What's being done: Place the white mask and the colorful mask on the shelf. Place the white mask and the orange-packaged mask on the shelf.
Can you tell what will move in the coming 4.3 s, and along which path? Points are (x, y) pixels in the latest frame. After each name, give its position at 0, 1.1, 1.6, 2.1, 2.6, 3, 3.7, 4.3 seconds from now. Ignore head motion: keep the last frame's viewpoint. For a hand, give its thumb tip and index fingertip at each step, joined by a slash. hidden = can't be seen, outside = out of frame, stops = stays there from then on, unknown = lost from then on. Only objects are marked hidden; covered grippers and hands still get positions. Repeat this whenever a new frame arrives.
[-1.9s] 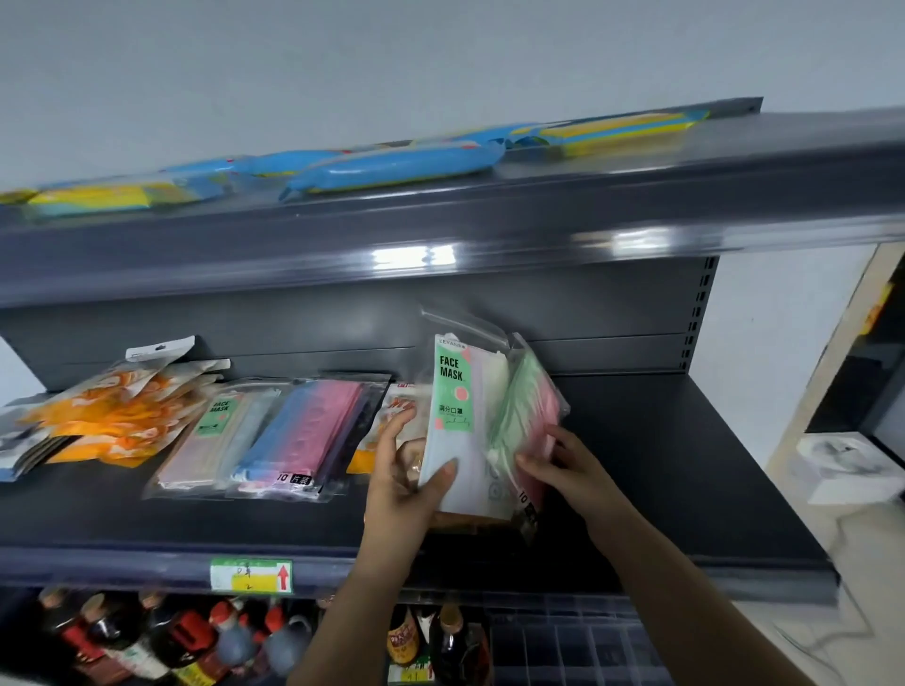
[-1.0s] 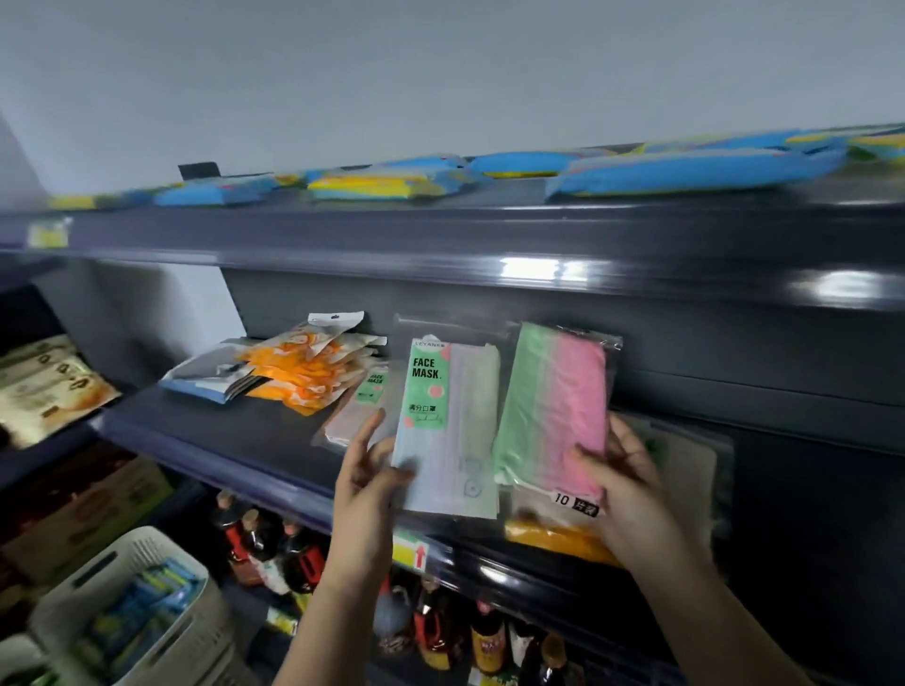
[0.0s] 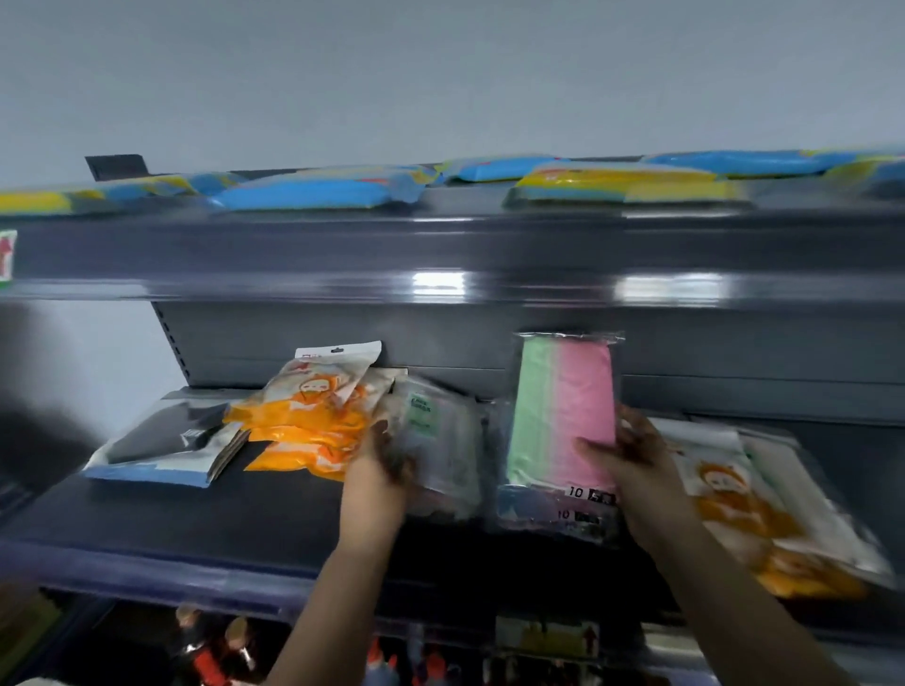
pink and green mask pack: (563, 417) (559, 448) stops
orange cartoon mask pack: (728, 502) (728, 502) (751, 481) (903, 458) outside outside (831, 483) (396, 670)
white face mask pack with blue lettering: hidden hidden hidden (724, 469) (724, 469) (725, 487) (625, 491) outside
left hand: (405, 464)/(386, 419) (700, 487)/(672, 466) (745, 506)/(714, 460) (780, 503)/(716, 472) (780, 503)/(714, 478) (758, 511)/(673, 475) (612, 550)/(568, 498) outside
right hand: (566, 452)/(593, 414) (719, 483)/(738, 443) (733, 482)/(745, 448) outside outside outside/(903, 464) (846, 525)/(799, 456) outside/(459, 523)

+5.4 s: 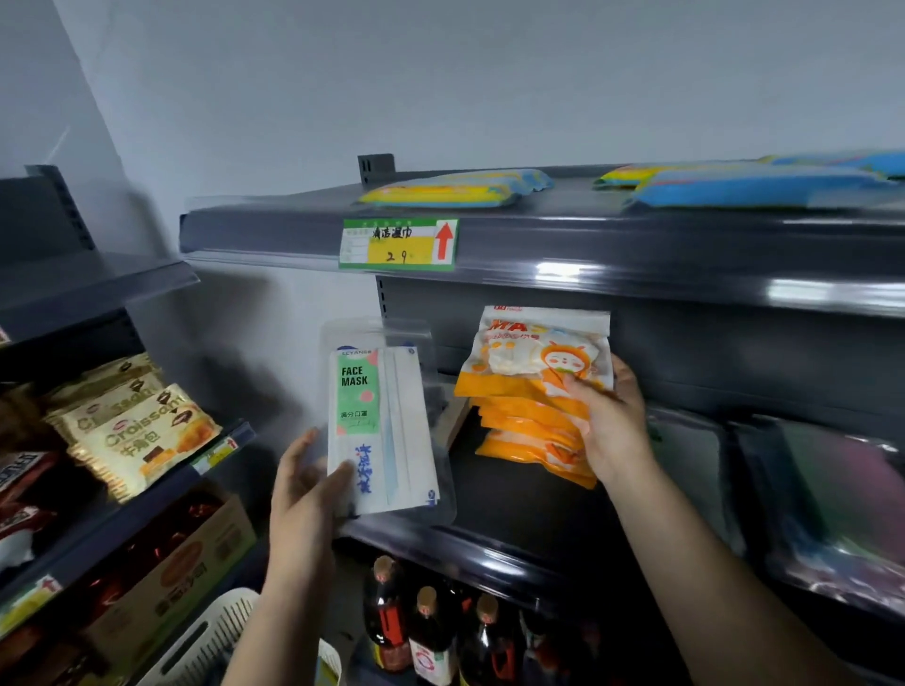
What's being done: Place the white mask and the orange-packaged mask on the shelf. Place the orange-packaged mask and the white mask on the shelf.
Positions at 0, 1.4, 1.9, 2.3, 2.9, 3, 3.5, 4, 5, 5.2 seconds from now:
orange cartoon mask pack: (537, 361) (533, 381) (541, 378) stops
white face mask pack with blue lettering: (382, 427) (382, 379) (467, 390) (606, 426) (687, 460) (685, 462) (669, 474) stops
left hand: (350, 464)/(323, 429) (343, 397)/(340, 369) (418, 415)/(418, 374) (541, 468)/(536, 397) (652, 502)/(628, 457) (651, 500)/(630, 462) (672, 479)/(660, 455) outside outside outside
right hand: (560, 374)/(585, 350) (482, 373)/(513, 362) (471, 424)/(507, 385) (627, 472)/(682, 432) (711, 527)/(750, 462) (719, 519)/(750, 458) (756, 505)/(751, 464) outside outside outside

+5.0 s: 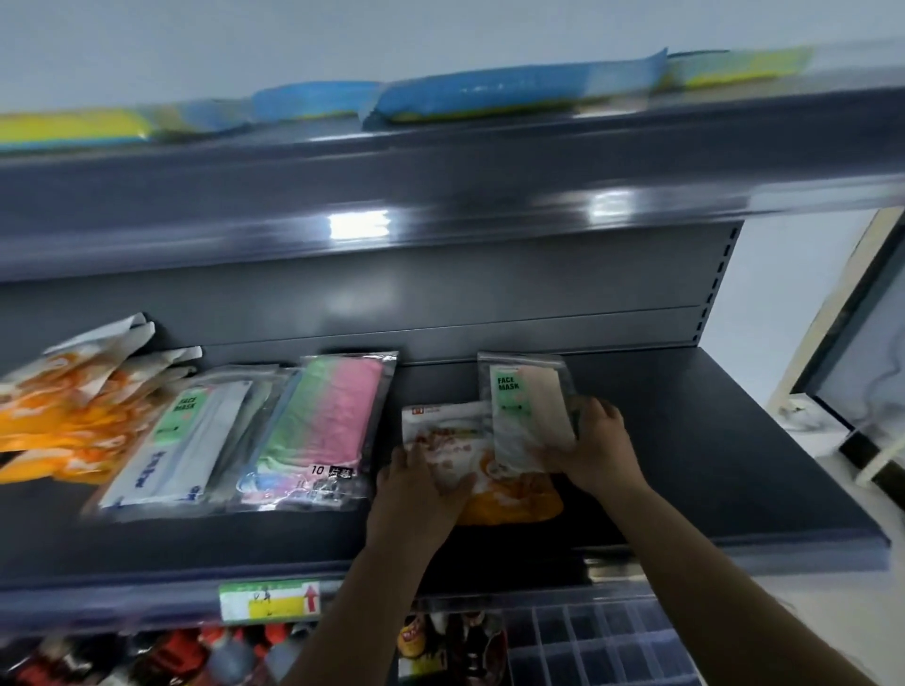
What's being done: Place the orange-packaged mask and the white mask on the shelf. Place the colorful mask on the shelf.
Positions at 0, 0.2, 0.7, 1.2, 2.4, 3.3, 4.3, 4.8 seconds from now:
orange cartoon mask pack: (474, 464) (471, 466) (462, 437) (270, 410) outside outside (88, 370) (62, 367)
cream face mask pack: (529, 413) (525, 414) (521, 381) (404, 364) (141, 441) (166, 437) stops
left hand: (470, 476)/(419, 438) (471, 483)/(419, 446) (451, 449)/(423, 420) (244, 448)/(199, 419) outside outside outside (1, 389)/(17, 342)
right hand: (530, 457)/(569, 406) (538, 452)/(580, 411) (546, 430)/(572, 391) (431, 416)/(460, 365) (97, 495)/(194, 426) outside (57, 359)/(112, 335) (74, 391)/(107, 349)

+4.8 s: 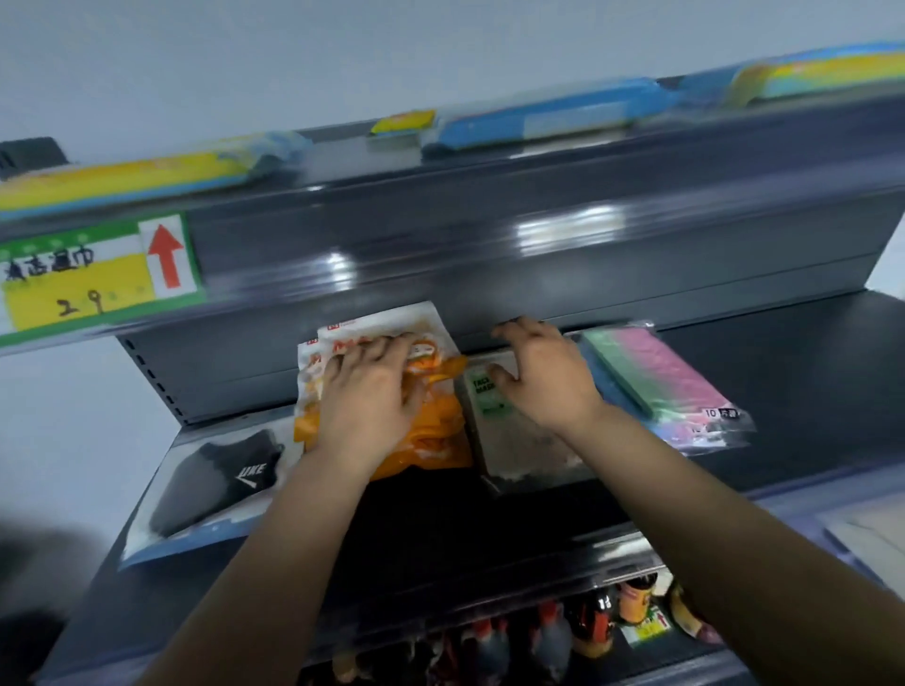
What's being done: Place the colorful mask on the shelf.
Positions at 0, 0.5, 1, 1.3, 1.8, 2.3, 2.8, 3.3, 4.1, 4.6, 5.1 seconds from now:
pink and green mask pack: (660, 378) (660, 378) (660, 370) (651, 369) (670, 368) (739, 322) (827, 327) (829, 329) (799, 314) (861, 336) (874, 330)
stack of colorful mask packs: (653, 393) (653, 393) (652, 389) (649, 388) (666, 385) (731, 330) (807, 318) (808, 318) (781, 314) (846, 344) (857, 339)
left hand: (422, 373)/(412, 329) (618, 396)/(595, 358) (670, 394)/(601, 366) (658, 401)/(585, 366) (663, 399)/(610, 376) (760, 356)/(710, 321) (845, 355)/(786, 286) (865, 332)/(793, 277) (822, 361)/(755, 325) (887, 343)/(859, 344) (899, 333)/(842, 335)
right hand: (488, 367)/(491, 327) (653, 385)/(642, 352) (687, 393)/(682, 391) (691, 386)/(678, 382) (699, 392)/(683, 387) (784, 356)/(781, 301) (833, 371)/(864, 279) (833, 359)/(855, 277) (863, 363)/(853, 299) outside outside

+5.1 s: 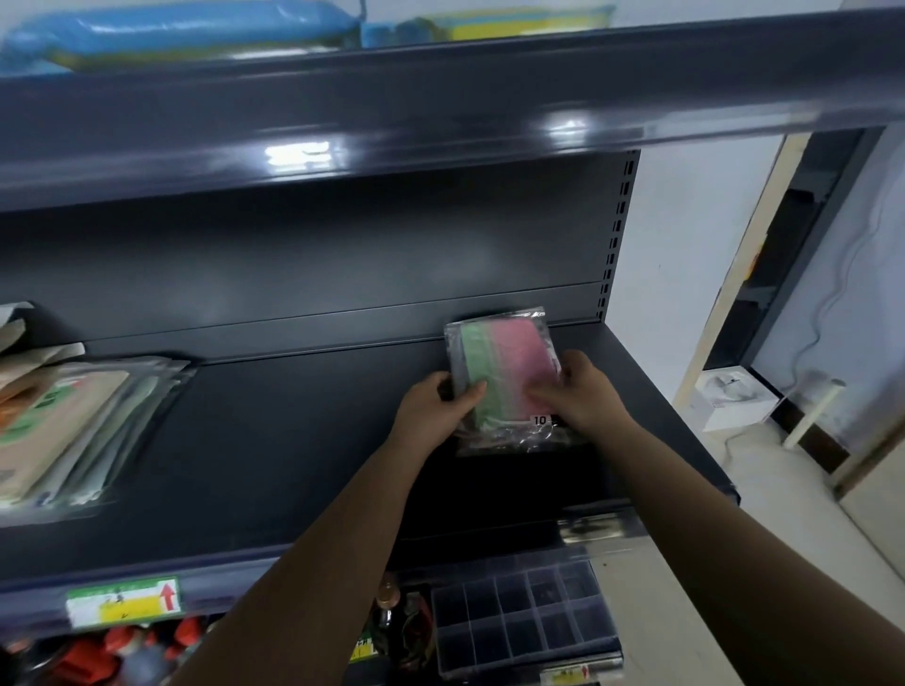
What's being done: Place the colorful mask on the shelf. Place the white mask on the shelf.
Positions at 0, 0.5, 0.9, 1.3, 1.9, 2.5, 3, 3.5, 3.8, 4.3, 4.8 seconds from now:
cream face mask pack: (50, 431) (50, 431) (50, 431) (50, 431) (86, 429) (116, 382) (143, 403) (143, 403) (151, 406) (166, 390) (278, 389)
stack of white face mask packs: (85, 438) (85, 438) (85, 438) (85, 438) (113, 429) (136, 372) (163, 380) (161, 374) (167, 380) (179, 373) (286, 396)
left hand: (483, 385)/(460, 378) (251, 420)/(230, 385) (23, 485)/outside outside (9, 485)/(19, 455) (75, 434)/(33, 378) (92, 426)/outside (91, 426)/(38, 359) (108, 442)/(68, 381) (131, 454)/(83, 392) (250, 411)/(240, 384)
right hand: (527, 388)/(552, 373) (304, 415)/(323, 356) (99, 480)/(135, 426) (36, 469)/(101, 428) (67, 453)/(124, 443) (122, 439)/(156, 372) (143, 442)/(202, 358) (137, 444)/(198, 351) (142, 457)/(208, 365) (167, 444)/(227, 369) (277, 400)/(330, 375)

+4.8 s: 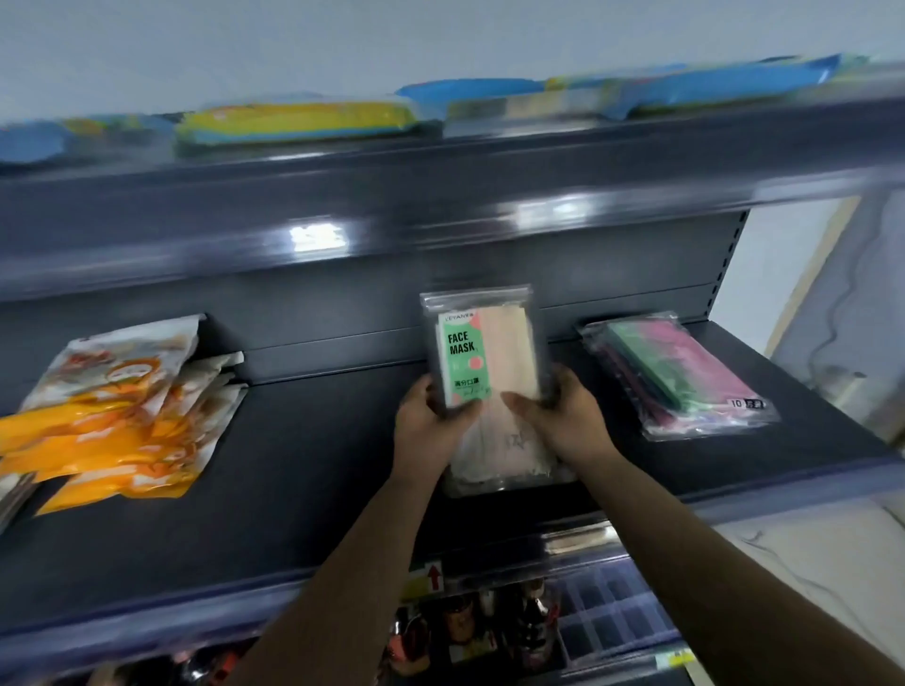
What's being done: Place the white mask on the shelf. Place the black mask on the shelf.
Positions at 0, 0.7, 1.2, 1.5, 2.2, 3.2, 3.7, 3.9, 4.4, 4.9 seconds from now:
cream face mask pack: (491, 385) (524, 392) (537, 393) stops
stack of white face mask packs: (491, 392) (523, 400) (542, 399) stops
stack of black mask packs: outside outside outside outside outside outside outside outside (229, 400) (289, 423)
left hand: (476, 405)/(457, 382) (508, 412)/(500, 400) (370, 408)/(348, 382) (207, 462)/(174, 423) outside outside outside outside (156, 463)/(111, 389) (255, 465)/(198, 403)
right hand: (505, 394)/(534, 371) (539, 391)/(571, 388) (429, 389)/(434, 347) (287, 424)/(297, 373) outside outside outside outside (281, 461)/(293, 397) (338, 474)/(361, 398)

